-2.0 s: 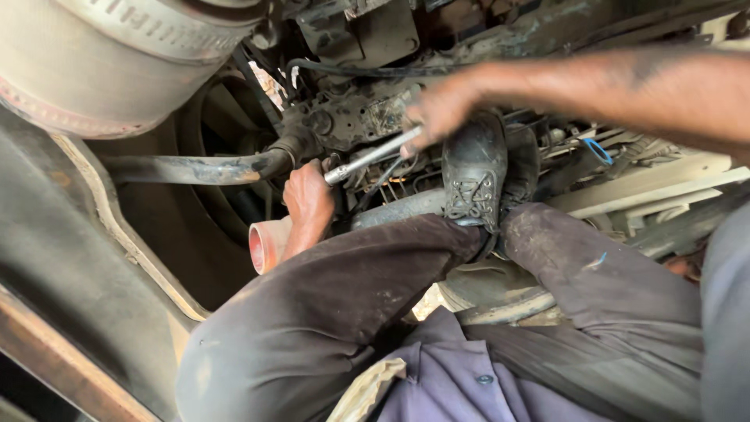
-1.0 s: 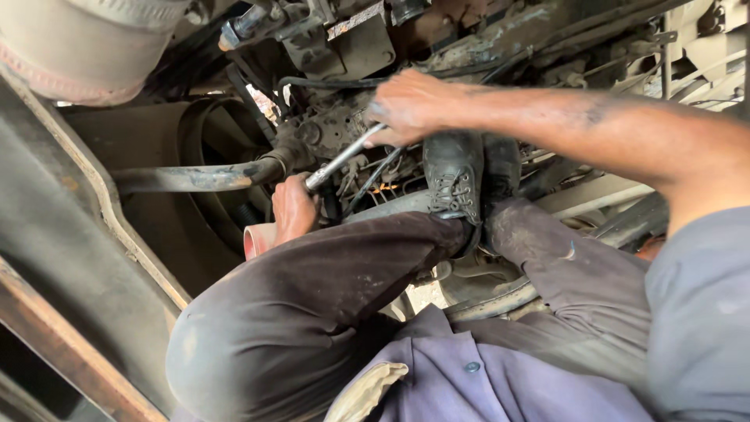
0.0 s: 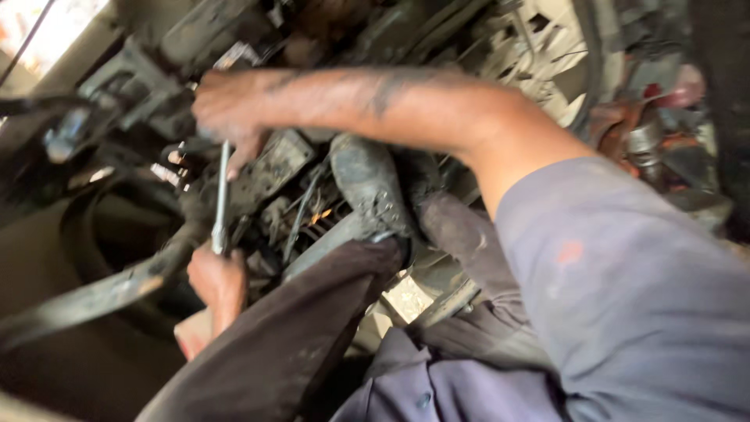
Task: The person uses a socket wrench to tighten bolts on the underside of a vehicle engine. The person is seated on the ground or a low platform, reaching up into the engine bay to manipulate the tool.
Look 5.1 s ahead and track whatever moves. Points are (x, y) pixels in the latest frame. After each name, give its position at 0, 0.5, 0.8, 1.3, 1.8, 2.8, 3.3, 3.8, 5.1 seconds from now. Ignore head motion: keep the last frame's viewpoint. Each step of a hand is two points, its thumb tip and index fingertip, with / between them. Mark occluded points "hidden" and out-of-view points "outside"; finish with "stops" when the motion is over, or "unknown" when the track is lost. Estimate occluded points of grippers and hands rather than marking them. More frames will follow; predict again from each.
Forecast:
steel socket wrench: (223, 190) (227, 205) (251, 196) (241, 189) (241, 190) (248, 208) (256, 208) (256, 214) (208, 175)
left hand: (237, 250)/(223, 246) (228, 255)/(221, 249) (219, 233)/(217, 227) (225, 237)/(218, 233) (219, 241)/(210, 236) (206, 222)/(207, 235) (206, 218)/(207, 234) (204, 219)/(205, 231) (149, 205)/(145, 205)
right hand: (243, 177)/(246, 128) (243, 195)/(249, 154) (263, 192)/(266, 154) (254, 181)/(281, 142) (266, 181)/(286, 136) (280, 187)/(296, 181) (287, 199)/(301, 184) (288, 201)/(299, 181) (248, 163)/(259, 142)

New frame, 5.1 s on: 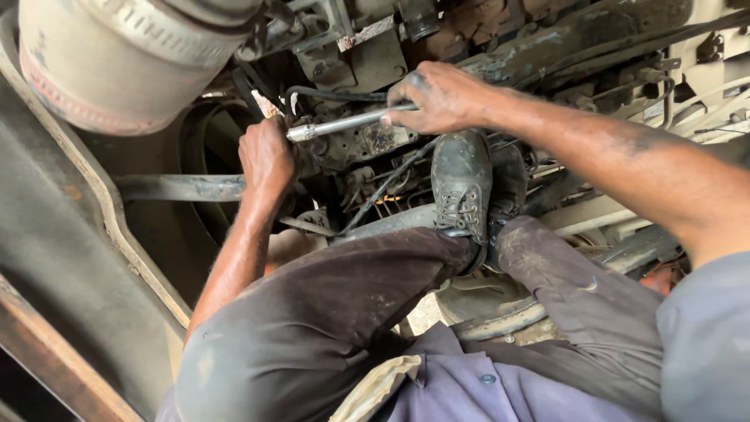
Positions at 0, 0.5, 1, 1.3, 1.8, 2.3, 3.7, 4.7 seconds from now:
steel socket wrench: (346, 123) (344, 111) (338, 95) (350, 141) (345, 143) (345, 146) (338, 148) (314, 159)
left hand: (288, 133)/(284, 132) (288, 132)/(283, 129) (293, 133)/(283, 132) (294, 130)/(289, 131) (299, 123)/(289, 128) (298, 130)/(290, 131) (286, 151)/(281, 136) (293, 191)/(286, 179)
right hand: (387, 123)/(397, 109) (384, 111)/(393, 96) (372, 81)/(385, 65) (390, 153)/(396, 136) (384, 153)/(393, 153) (383, 158)/(393, 159) (379, 159)/(382, 142) (346, 152)/(353, 136)

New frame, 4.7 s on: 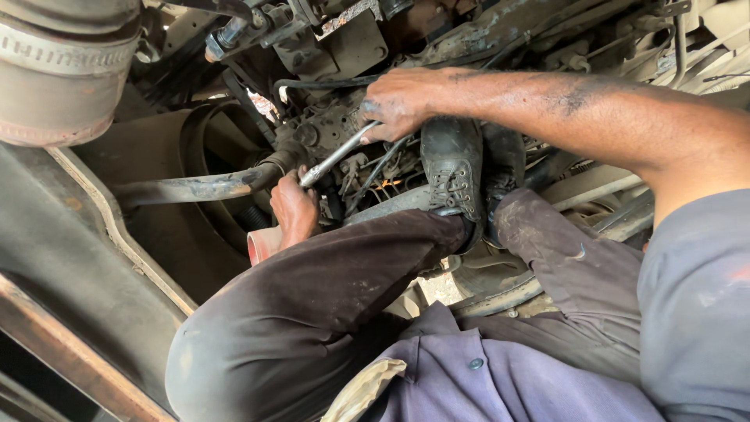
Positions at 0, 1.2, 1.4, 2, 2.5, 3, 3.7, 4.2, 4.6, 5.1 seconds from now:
steel socket wrench: (339, 154) (326, 136) (347, 153) (377, 180) (381, 184) (377, 183) (383, 183) (385, 199) (382, 196) (451, 141)
left hand: (321, 186)/(314, 175) (323, 181)/(315, 174) (323, 189)/(311, 163) (344, 181)/(341, 173) (319, 166)/(333, 185) (311, 167)/(327, 185) (317, 162)/(330, 182) (319, 163)/(328, 185) (337, 168)/(341, 185) (415, 146)/(407, 146)
right hand: (368, 144)/(375, 129) (343, 115)/(349, 92) (373, 141)/(388, 124) (400, 185)/(404, 175) (408, 193)/(406, 184) (408, 188)/(405, 178) (411, 195)/(409, 186) (413, 205)/(410, 196) (412, 202)/(405, 188) (486, 152)/(482, 142)

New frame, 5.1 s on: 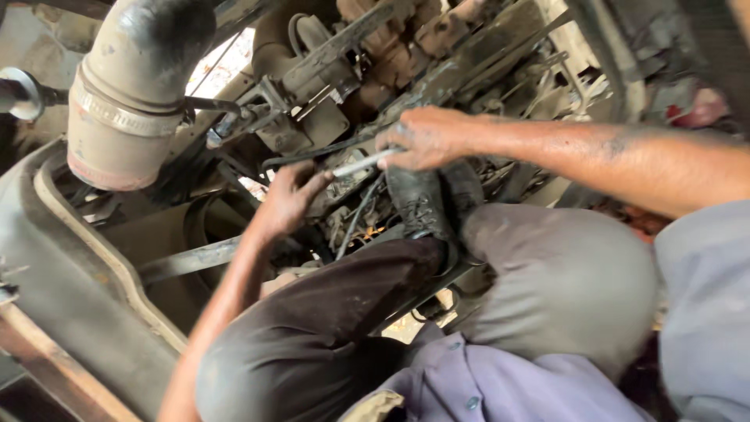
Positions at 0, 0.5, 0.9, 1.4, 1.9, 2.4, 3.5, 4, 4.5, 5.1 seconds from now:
steel socket wrench: (357, 165) (412, 100) (413, 83) (414, 67) (418, 66) (413, 71) (414, 96) (443, 86) (419, 91) (378, 65)
left hand: (326, 175)/(324, 178) (383, 117)/(387, 96) (385, 106)/(378, 93) (386, 72)/(381, 71) (353, 47)/(361, 84) (342, 48)/(356, 83) (355, 54)/(352, 89) (367, 74)/(373, 109) (358, 97)/(369, 123) (347, 104)/(363, 131)
right hand: (385, 167)/(387, 160) (442, 112)/(446, 100) (441, 90)/(444, 80) (438, 64)/(438, 45) (446, 72)/(467, 48) (439, 78)/(463, 59) (438, 108)/(463, 95) (471, 87)/(492, 61) (448, 88)/(461, 64) (381, 29)/(381, 28)

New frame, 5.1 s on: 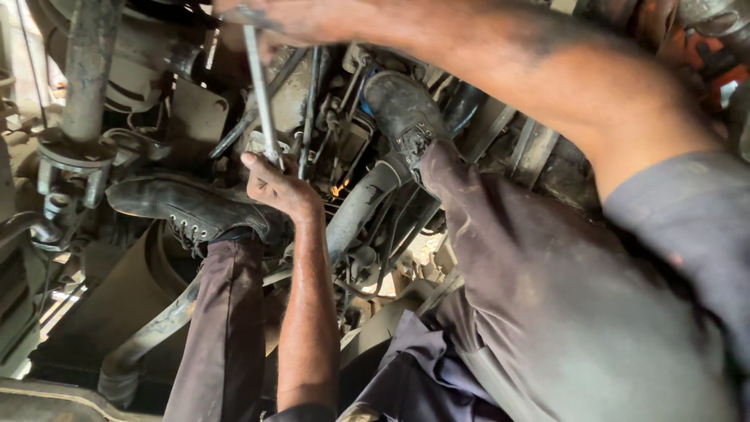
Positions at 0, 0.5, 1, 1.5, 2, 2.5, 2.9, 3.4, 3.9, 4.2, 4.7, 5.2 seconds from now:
steel socket wrench: (260, 90) (265, 91) (314, 95) (320, 93) (328, 97) (340, 101) (346, 99) (348, 103) (353, 17) outside outside outside
left hand: (248, 160)/(285, 173) (253, 158)/(289, 163) (246, 163)/(287, 164) (251, 160)/(294, 159) (253, 153)/(294, 162) (259, 148)/(298, 155) (262, 143)/(304, 149) (273, 140)/(301, 156) (219, 40)/(267, 75) outside outside outside
right hand: (237, 46)/(240, 33) (314, 63)/(306, 25) (338, 73)/(339, 28) (342, 71)/(332, 21) (352, 74)/(342, 14) (365, 82)/(360, 34) (375, 82)/(379, 38) (373, 93)/(378, 47) outside outside outside outside

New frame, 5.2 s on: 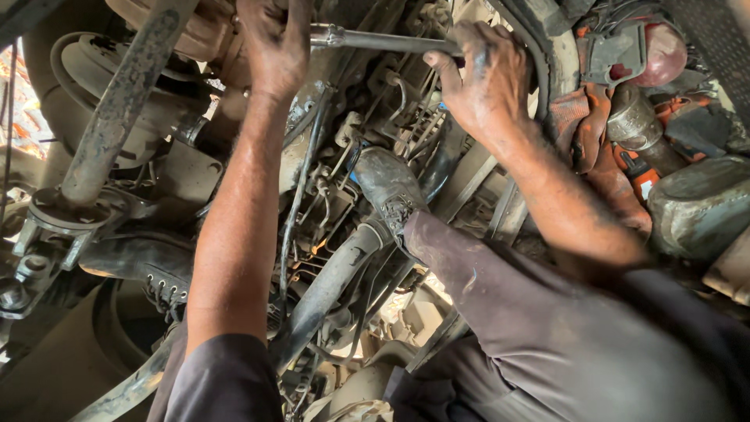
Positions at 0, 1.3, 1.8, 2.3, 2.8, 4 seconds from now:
steel socket wrench: (387, 42) (366, 96) (354, 105) (363, 111) (386, 107) (430, 203)
left hand: outside (289, 9)/outside outside/(285, 19) outside/(313, 21) (363, 27)/(356, 50) (438, 258)/(431, 251)
right hand: (432, 56)/(451, 38) (393, 146)/(414, 157) (379, 154)/(399, 166) (384, 158)/(399, 174) (397, 113)/(401, 128) (422, 131)/(421, 140)

